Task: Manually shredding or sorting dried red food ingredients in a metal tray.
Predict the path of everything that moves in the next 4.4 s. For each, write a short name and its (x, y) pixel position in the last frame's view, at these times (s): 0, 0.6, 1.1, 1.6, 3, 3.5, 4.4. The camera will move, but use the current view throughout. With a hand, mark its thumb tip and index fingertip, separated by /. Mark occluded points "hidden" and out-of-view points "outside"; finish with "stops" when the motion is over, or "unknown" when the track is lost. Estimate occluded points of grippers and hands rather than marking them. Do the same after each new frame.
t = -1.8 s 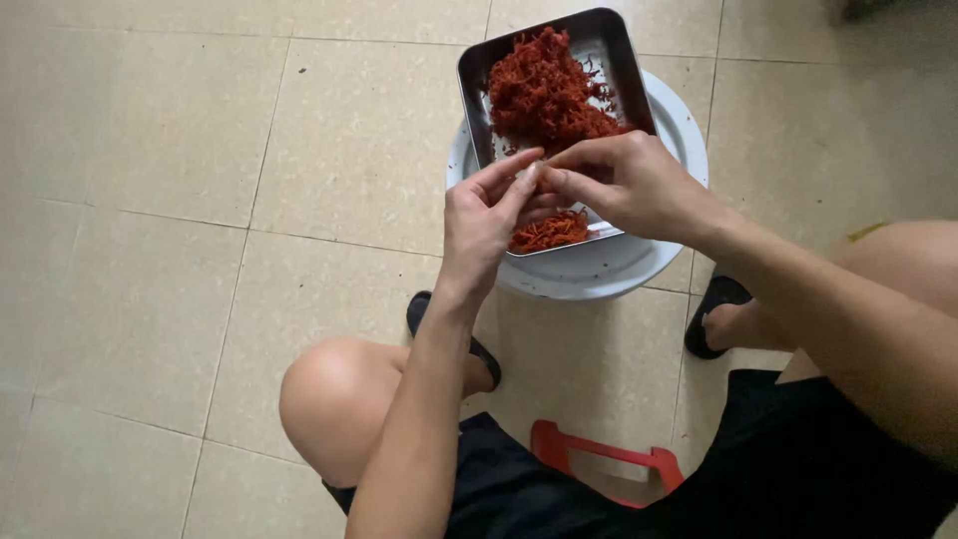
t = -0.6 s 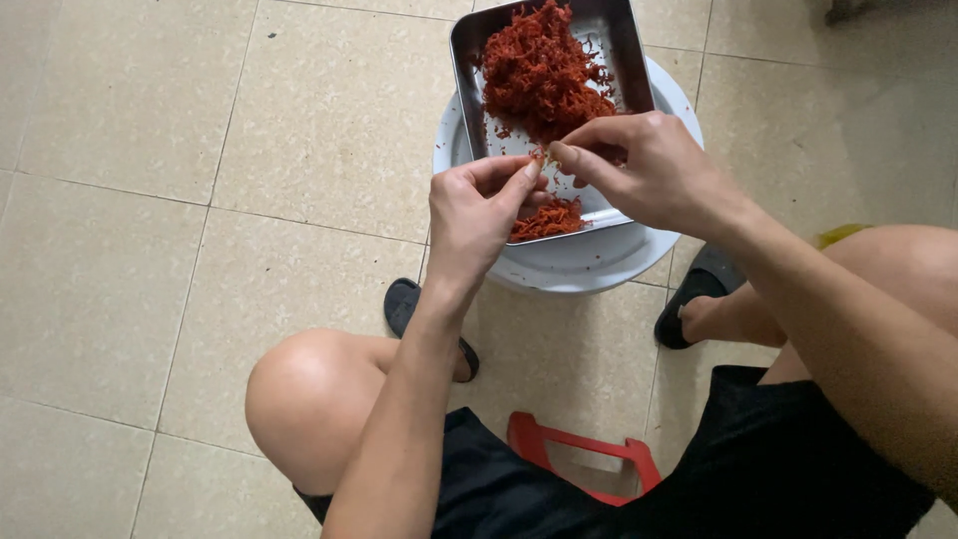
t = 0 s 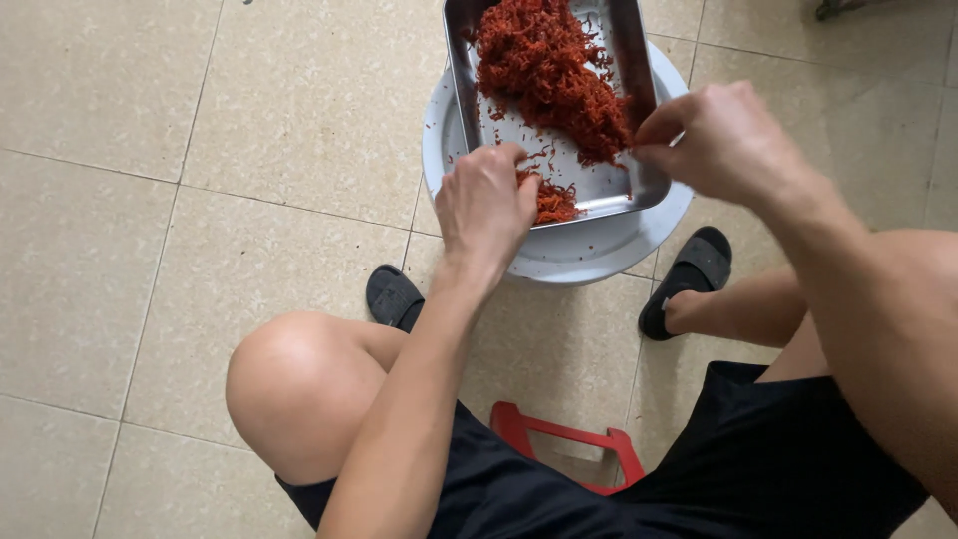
clump of dried red shreds: (605, 138) (598, 137) (604, 116) (591, 131) (569, 110) (554, 106) (562, 116)
left hand: (520, 176)/(521, 157) (541, 163)/(539, 145) (586, 149)/(575, 103) (582, 111)/(589, 116) (553, 126)/(561, 116) (526, 119)/(533, 104) (547, 123)/(556, 120)
right hand: (651, 157)/(642, 142) (630, 158)/(635, 149) (634, 98)/(634, 80) (609, 142)/(604, 124) (592, 120)/(587, 109) (599, 119)/(595, 110) (587, 109)/(584, 103)

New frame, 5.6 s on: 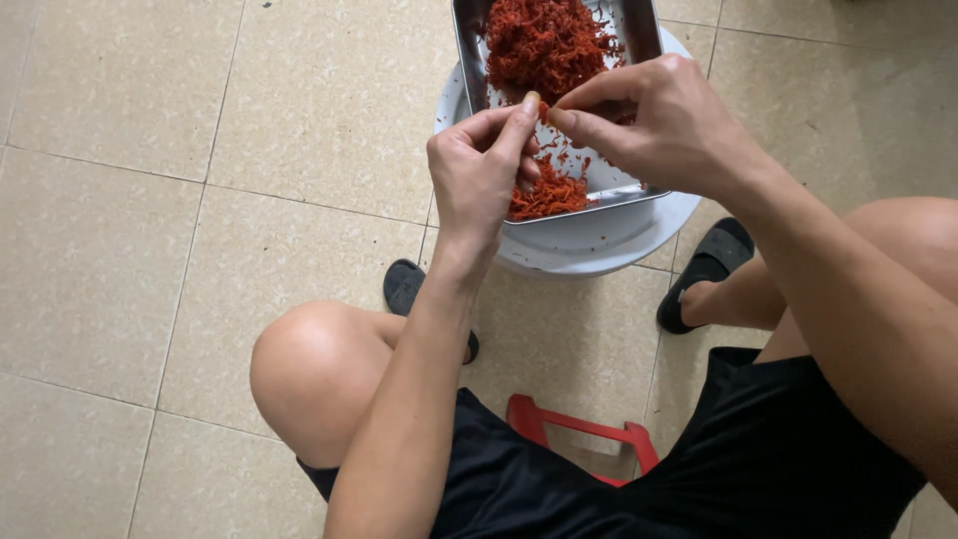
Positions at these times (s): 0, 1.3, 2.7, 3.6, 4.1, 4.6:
clump of dried red shreds: (542, 112) (530, 110) (531, 116) (543, 117) (541, 115) (526, 146)
left hand: (535, 109)/(544, 122) (527, 123)/(531, 116) (525, 128)/(520, 114) (539, 134)/(540, 122) (542, 134)/(542, 122) (515, 139)/(523, 150)
right hand: (563, 124)/(567, 108) (564, 115)/(585, 113) (589, 102)/(583, 90) (562, 122)/(562, 115) (565, 117)/(568, 112) (569, 123)/(584, 135)

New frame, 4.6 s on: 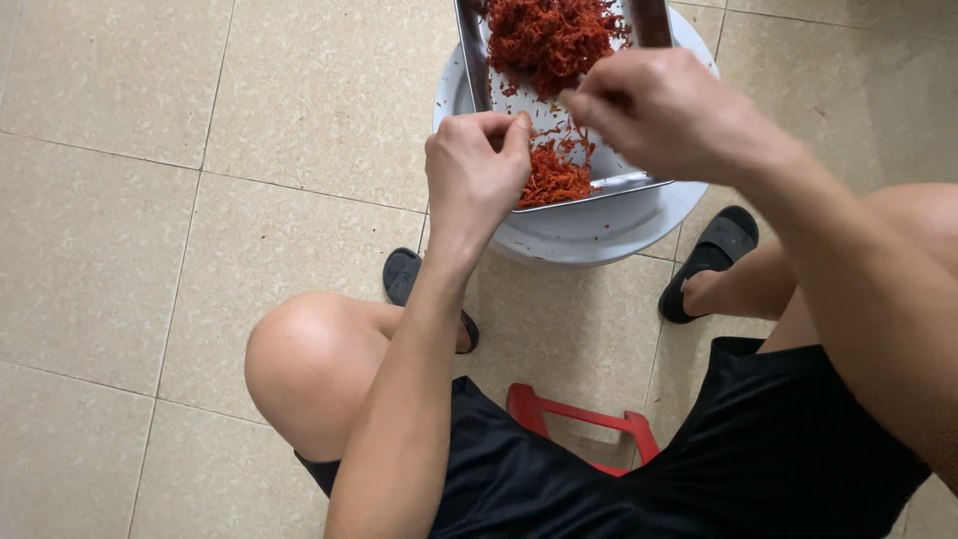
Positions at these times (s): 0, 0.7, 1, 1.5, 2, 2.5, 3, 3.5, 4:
clump of dried red shreds: (530, 132) (527, 151) (535, 150) (549, 116) (552, 110) (549, 103) (539, 100) (547, 104) (550, 104)
left hand: (518, 124)/(527, 136) (502, 168)/(517, 154) (521, 162)/(523, 159) (540, 132)/(549, 125) (543, 123)/(542, 107) (534, 117)/(536, 101) (524, 112)/(530, 97) (538, 119)/(540, 101) (546, 125)/(548, 107)
right hand: (575, 107)/(590, 120) (579, 124)/(571, 120) (577, 133)/(570, 116) (572, 120)/(560, 108) (573, 120)/(562, 106) (574, 109)/(561, 106) (579, 104)/(576, 101) (569, 114)/(565, 110) (567, 113)/(565, 101)

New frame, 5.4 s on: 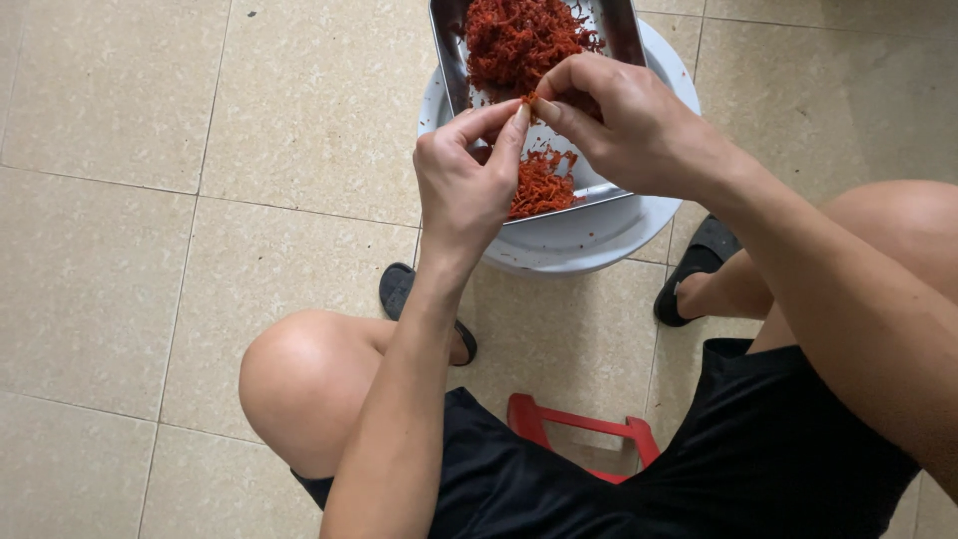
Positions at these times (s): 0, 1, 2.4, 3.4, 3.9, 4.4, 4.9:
clump of dried red shreds: (528, 100) (521, 104) (524, 101) (506, 146) (472, 143) (459, 143) (455, 141)
left hand: (523, 122)/(523, 102) (511, 117)/(507, 99) (521, 123)/(521, 106) (494, 120)/(501, 164) (444, 84)/(489, 107) (424, 77)/(476, 92) (416, 73)/(467, 90)
right hand: (546, 116)/(545, 109) (550, 122)/(563, 93) (543, 113)/(531, 96) (569, 156)/(526, 153) (517, 119)/(493, 105) (530, 131)/(486, 124) (522, 129)/(489, 94)

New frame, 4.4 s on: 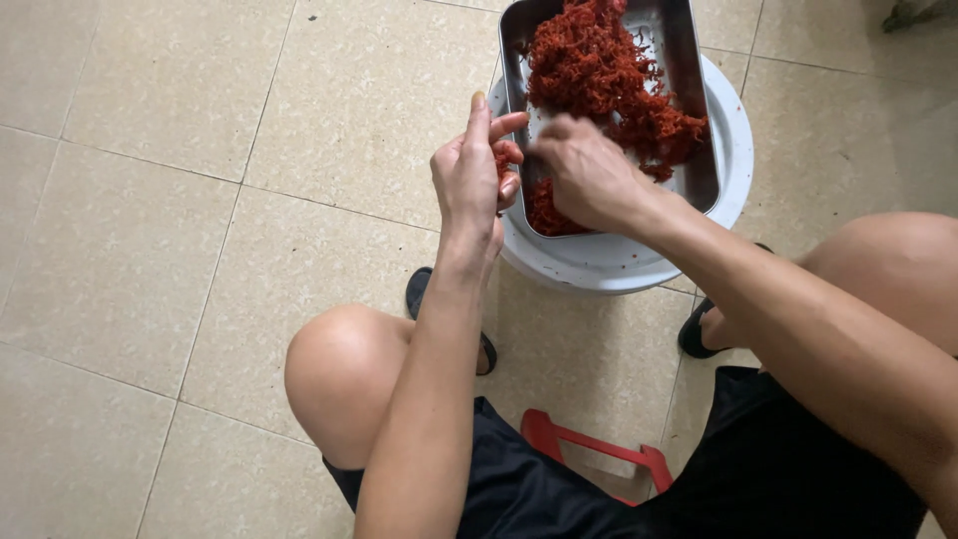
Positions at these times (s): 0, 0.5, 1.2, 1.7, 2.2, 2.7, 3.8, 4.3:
clump of dried red shreds: (503, 163) (498, 161) (546, 178) (579, 156) (553, 152) (569, 113) (590, 114) (581, 112)
left hand: (478, 100)/(523, 118) (470, 96)/(513, 116) (507, 91)/(537, 90) (580, 104)/(601, 150) (546, 109)/(585, 123) (557, 117)/(562, 120) (588, 131)/(588, 121) (573, 130)/(572, 118)
right hand: (567, 158)/(524, 148) (557, 155)/(528, 121) (584, 132)/(575, 126) (588, 137)/(591, 141) (633, 72)/(628, 82) (588, 111)/(575, 108) (602, 121)/(599, 109) (602, 110)/(590, 94)

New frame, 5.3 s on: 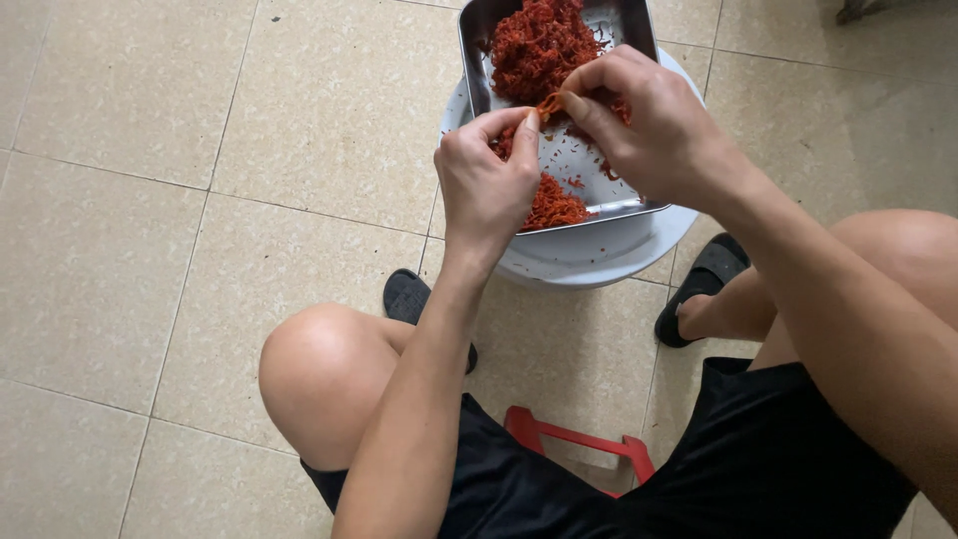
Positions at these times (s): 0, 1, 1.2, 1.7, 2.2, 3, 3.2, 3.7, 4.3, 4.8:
clump of dried red shreds: (546, 108) (550, 123) (550, 127) (528, 139) (537, 156) (551, 118) (561, 115) (553, 114) stops
left hand: (528, 124)/(532, 112) (540, 134)/(542, 122) (540, 140)/(544, 125) (525, 147)/(529, 141) (545, 156)/(545, 160) (533, 130)/(550, 101) (529, 118)/(555, 116) (540, 120)/(548, 115) (541, 132)/(544, 124) (545, 128)/(545, 120)
right hand: (570, 110)/(572, 102) (570, 129)/(562, 117) (569, 129)/(565, 120) (614, 87)/(607, 77) (585, 138)/(574, 126) (568, 107)/(571, 104) (581, 99)/(583, 91) (573, 128)/(565, 112) (583, 102)/(584, 103) (570, 123)/(573, 111)

